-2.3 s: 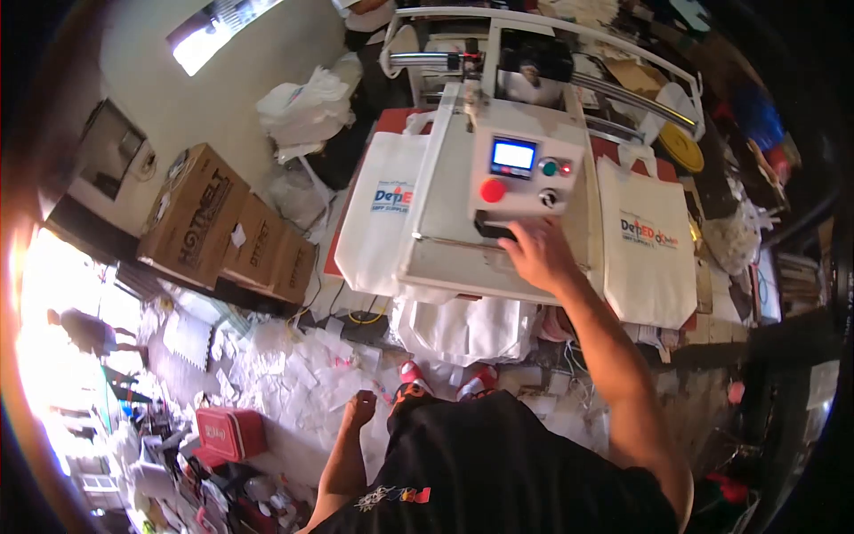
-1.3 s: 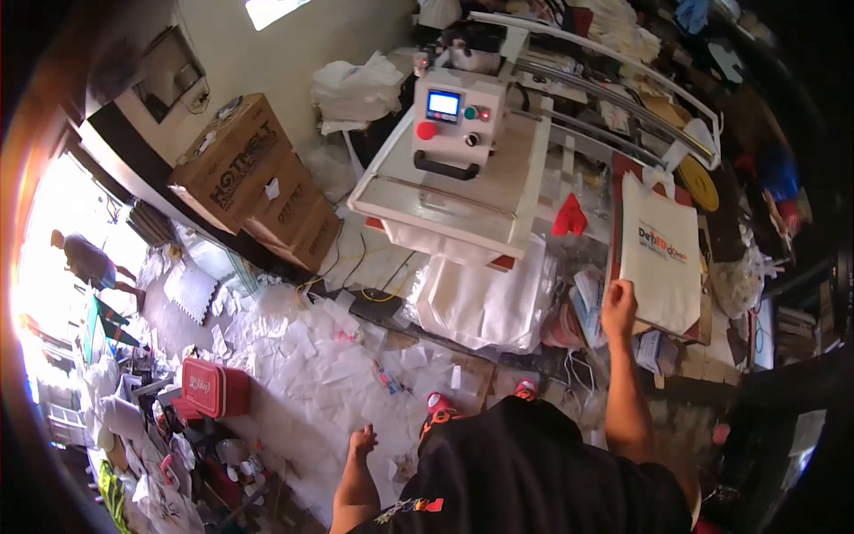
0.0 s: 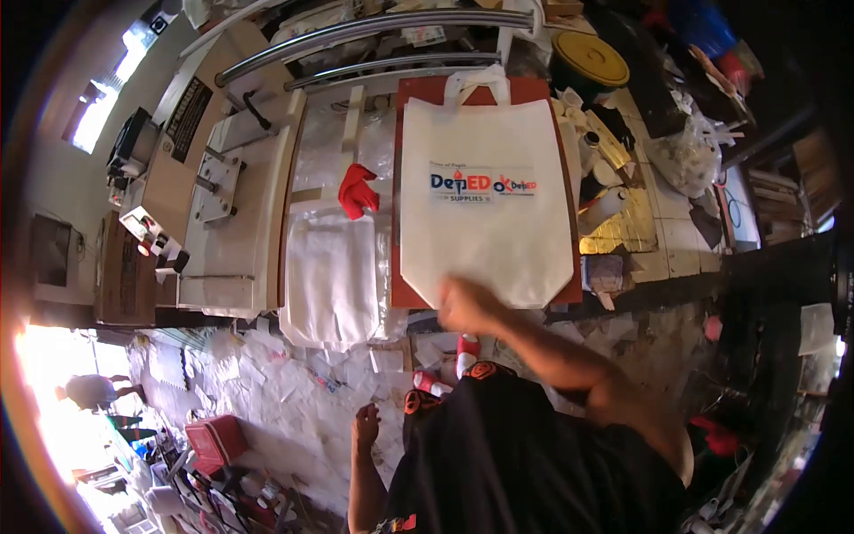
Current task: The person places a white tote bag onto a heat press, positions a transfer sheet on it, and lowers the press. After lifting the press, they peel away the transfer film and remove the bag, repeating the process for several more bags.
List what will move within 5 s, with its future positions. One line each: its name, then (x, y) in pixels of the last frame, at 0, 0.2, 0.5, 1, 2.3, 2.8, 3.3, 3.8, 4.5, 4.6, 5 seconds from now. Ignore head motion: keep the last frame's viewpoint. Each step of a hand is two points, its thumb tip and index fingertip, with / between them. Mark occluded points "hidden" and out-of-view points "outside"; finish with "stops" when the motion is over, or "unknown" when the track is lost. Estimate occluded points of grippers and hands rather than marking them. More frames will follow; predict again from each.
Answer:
clear transfer film: (460, 260) (368, 454) (398, 451) hidden hidden hidden hidden hidden hidden hidden hidden
white tote bag: (334, 278) (334, 278) (334, 278) (345, 289) (459, 2) (489, 201) (485, 207) (481, 209) (486, 189) (486, 189) (482, 202)
left hand: (374, 406)/(373, 403) (376, 425)/(380, 423) (407, 477)/(411, 477) (391, 486)/(396, 487) (165, 127)/(160, 95) (411, 179)/(405, 170) (421, 208)/(408, 192) (476, 221)/(464, 190) (478, 211)/(466, 178) (478, 211)/(467, 178) unknown
right hand: (450, 303)/(449, 296) (390, 379)/(391, 373) (379, 318)/(389, 315) (374, 286)/(382, 286) (818, 164)/(805, 118) (577, 205)/(572, 194) (562, 223)/(567, 210) (511, 107)/(517, 100) (507, 46)/(509, 31) (507, 39)/(509, 26) (456, 136)/(451, 118)

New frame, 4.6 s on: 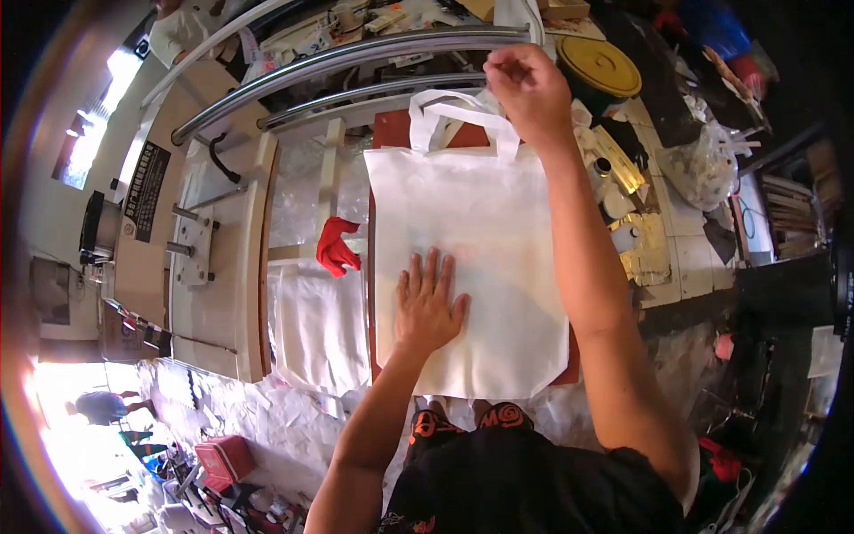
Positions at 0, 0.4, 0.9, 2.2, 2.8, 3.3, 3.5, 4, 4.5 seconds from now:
white tote bag: (470, 271) (469, 272) (468, 286) (472, 293) stops
DepED logo transfer sheet: hidden hidden hidden hidden hidden hidden hidden (483, 448) (459, 433)
right hand: (489, 76)/(491, 55) (435, 199)/(429, 175) (518, 323)/(515, 292) (582, 349)/(590, 340) (467, 340)/(478, 329) (482, 335)/(491, 326) (470, 378)/(476, 368) (535, 413)/(539, 397) (506, 393)/(507, 387)

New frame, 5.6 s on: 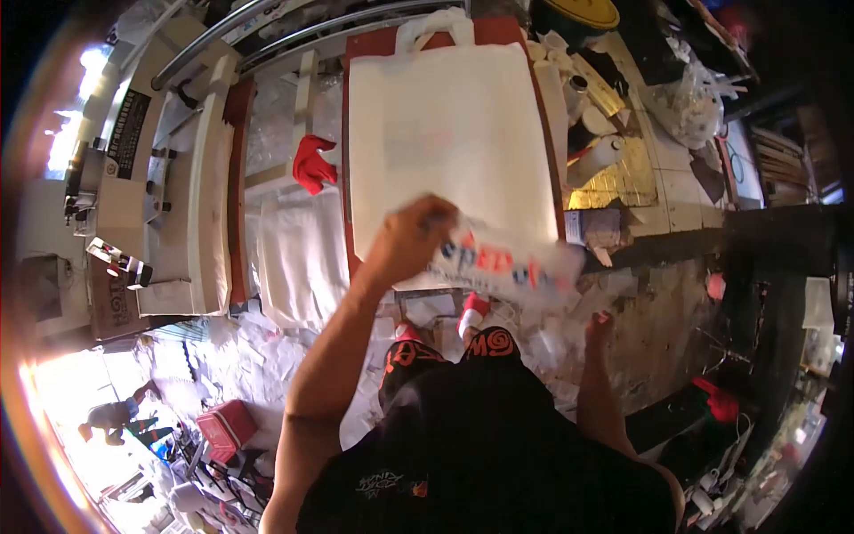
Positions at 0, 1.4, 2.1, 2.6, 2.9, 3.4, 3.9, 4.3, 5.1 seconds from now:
white heat press head with control panel: (153, 187) (153, 187) (153, 187) (158, 187) (172, 180) (252, 169) (370, 146) (461, 118) (470, 91)
DepED logo transfer sheet: (500, 264) (446, 140) (447, 138) (447, 138) (447, 138) (447, 138) hidden hidden hidden
left hand: (447, 223)/(450, 210) (395, 186)/(387, 155) (299, 195)/(285, 173) (157, 257)/(142, 260) (163, 258)/(154, 259) (244, 260)/(231, 263) (248, 362)/(240, 348) (273, 392)/(269, 387) (252, 367)/(247, 362)
right hand: (592, 307)/(599, 304) (498, 170)/(508, 140) (516, 159)/(530, 126) (594, 219)/(601, 203) (573, 226)/(579, 212) (393, 268)/(384, 251) (312, 291)/(320, 270) (362, 248)/(440, 221) (224, 252)/(219, 244)

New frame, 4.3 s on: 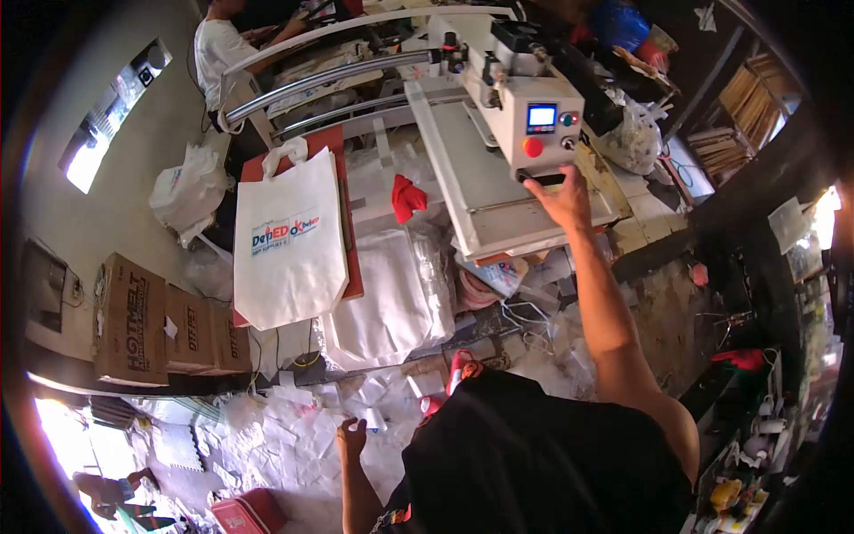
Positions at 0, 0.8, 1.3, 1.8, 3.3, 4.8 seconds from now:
clear transfer film: (284, 232) (284, 232) (286, 232) (262, 275) hidden hidden
left hand: (364, 417)/(355, 416) (315, 415)/(309, 409) (270, 433)/(272, 431) (245, 389)/(250, 391) (260, 384)/(261, 382) (239, 299)/(239, 297)
right hand: (529, 180)/(563, 164) (395, 208)/(395, 199) (319, 204)/(323, 199) (247, 322)/(248, 315) (519, 392)/(530, 387) (338, 273)/(349, 270)

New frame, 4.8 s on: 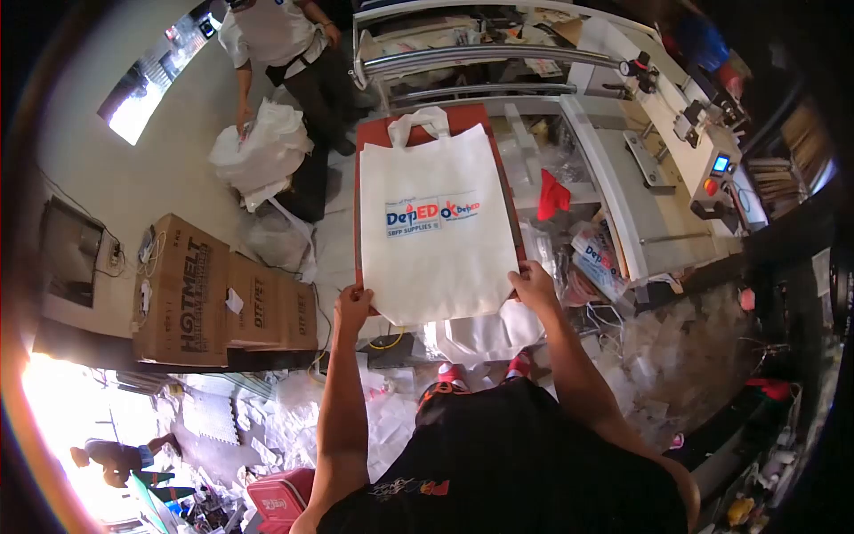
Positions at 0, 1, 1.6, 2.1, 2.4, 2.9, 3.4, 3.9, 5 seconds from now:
white tote bag: (483, 330) (501, 294) (574, 341) (607, 322) (563, 289) (381, 187) (381, 159) (433, 224) (436, 226)
left hand: (369, 286)/(364, 282) (400, 440)/(396, 436) (511, 348)/(505, 331) (489, 329)/(513, 332) (373, 324)/(433, 289) (95, 236)/(177, 169) (175, 213)/(223, 209) (368, 258)/(373, 262) (368, 294)/(361, 280)
right hand: (512, 270)/(517, 267) (542, 297)/(544, 298) (627, 329)/(632, 307) (674, 229)/(664, 196) (702, 202)/(685, 151) (657, 64)/(597, 60) (557, 114)/(551, 109) (503, 225)/(501, 222) (514, 262)/(519, 260)

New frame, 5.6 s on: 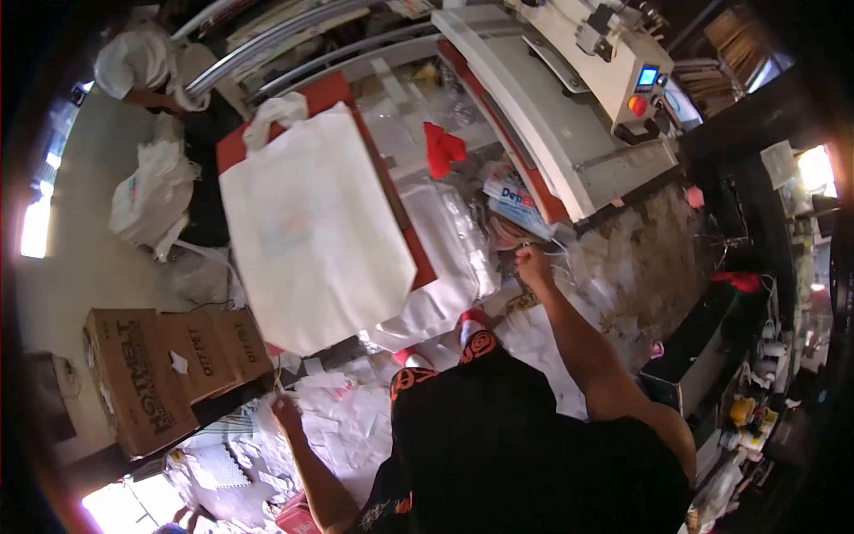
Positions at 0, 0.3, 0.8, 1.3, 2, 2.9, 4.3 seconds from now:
white heat press head with control panel: (580, 87) (580, 87) (580, 87) (580, 87) (580, 87) (580, 87) (566, 66)
DepED logo transfer sheet: hidden hidden (509, 236) (414, 301) (298, 223) stops
left hand: (288, 393)/(285, 392) (400, 447)/(393, 443) (445, 363)/(435, 356) (360, 308)/(359, 306) (263, 262)/(244, 246) (276, 282)/(259, 263) (228, 318)/(233, 311)
right hand: (515, 251)/(517, 246) (539, 210)/(540, 204) (516, 236)/(514, 229) (426, 271)/(416, 251) (344, 237)/(342, 211) unknown

